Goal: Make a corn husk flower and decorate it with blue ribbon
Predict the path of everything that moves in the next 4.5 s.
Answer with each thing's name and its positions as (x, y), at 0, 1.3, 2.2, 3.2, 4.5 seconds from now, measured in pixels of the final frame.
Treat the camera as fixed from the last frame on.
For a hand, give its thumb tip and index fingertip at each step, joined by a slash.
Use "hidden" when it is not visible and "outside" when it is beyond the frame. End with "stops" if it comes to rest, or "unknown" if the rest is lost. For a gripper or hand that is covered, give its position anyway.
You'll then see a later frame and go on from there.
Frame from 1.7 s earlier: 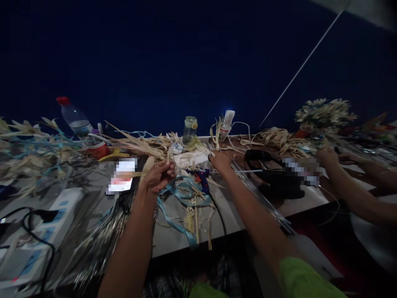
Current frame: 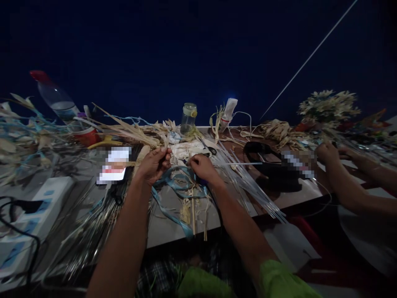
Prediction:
small corn husk petal: (166, 145) (171, 148) (170, 148) (173, 149) (173, 146)
wide pale corn husk: hidden hidden (183, 168) (182, 166) (190, 155)
left hand: (168, 149)/(170, 152) (173, 152)/(173, 154) (173, 152)/(173, 154) (184, 157)/(179, 157) (184, 156)/(182, 152)
right hand: (190, 162)/(189, 164) (184, 173)/(185, 172) (183, 175)/(188, 172) (184, 160)/(186, 163) (194, 155)/(195, 154)

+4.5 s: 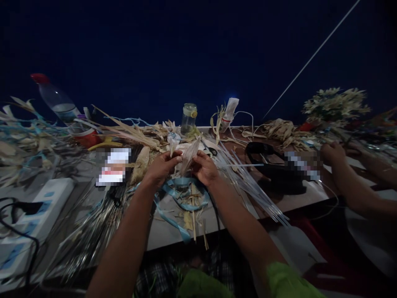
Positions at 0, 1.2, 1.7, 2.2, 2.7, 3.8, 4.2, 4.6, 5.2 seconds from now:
blue hot glue gun: (200, 172) (200, 172) (200, 172) (200, 172) (200, 172) (200, 172) (200, 172) (200, 172) (213, 158)
small corn husk petal: (172, 148) hidden (167, 149) (164, 151) (165, 150) (159, 149) stops
wide pale corn husk: (189, 157) (218, 147) (208, 146) (186, 152) (180, 153) stops
right hand: (193, 157)/(194, 155) (224, 144)/(226, 144) (202, 151)/(205, 148) (187, 161)/(184, 159) (190, 157)/(191, 159) (206, 161)/(208, 169) (210, 163)/(209, 163) (201, 170)/(206, 166) (212, 161)/(221, 149)

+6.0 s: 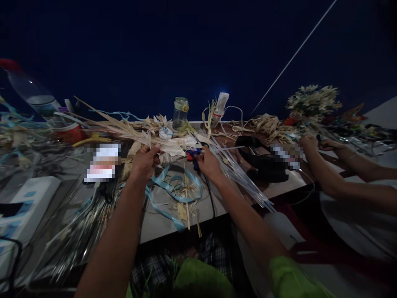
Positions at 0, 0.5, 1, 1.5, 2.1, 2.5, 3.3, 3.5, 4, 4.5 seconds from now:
small corn husk petal: (150, 142) (149, 142) (148, 143) (141, 141) (142, 141) (143, 141) (142, 142) (142, 143) (144, 143) (149, 143)
left hand: (162, 145)/(157, 150) (161, 145)/(156, 149) (160, 145)/(155, 149) (154, 143)/(148, 148) (156, 143)/(148, 147) (156, 143)/(149, 147) (155, 143)/(150, 148) (157, 144)/(150, 148) (156, 144)/(151, 149) (163, 146)/(159, 150)
right hand: (198, 155)/(202, 148) (191, 163)/(189, 160) (185, 167)/(182, 164) (173, 164)/(173, 166) (168, 163)/(171, 160) (174, 161)/(174, 158) (168, 179)/(170, 175) (168, 173)/(170, 172) (174, 157)/(172, 147) (179, 147)/(175, 148)

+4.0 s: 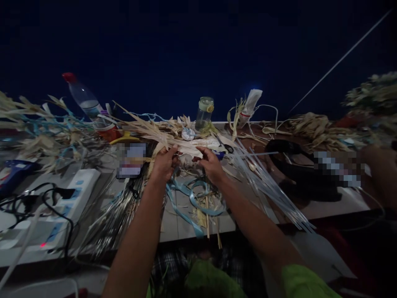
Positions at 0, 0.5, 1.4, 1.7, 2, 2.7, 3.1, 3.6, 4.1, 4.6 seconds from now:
light blue ribbon: (188, 194) (188, 194) (188, 194) (188, 194) (188, 194) (188, 194) (188, 194) (188, 194) (190, 194) (193, 177)
thin corn husk strip: hidden hidden (205, 144) (225, 143) (234, 163) (227, 171) hidden hidden hidden hidden
right hand: (196, 160)/(194, 149) (202, 151)/(197, 150) (217, 139)/(213, 146) (232, 147)/(230, 152) (238, 162)/(237, 166) (232, 173)/(230, 172) (233, 171)/(231, 171) (210, 186)/(205, 172) (198, 184)/(201, 171) (205, 159)/(201, 157)

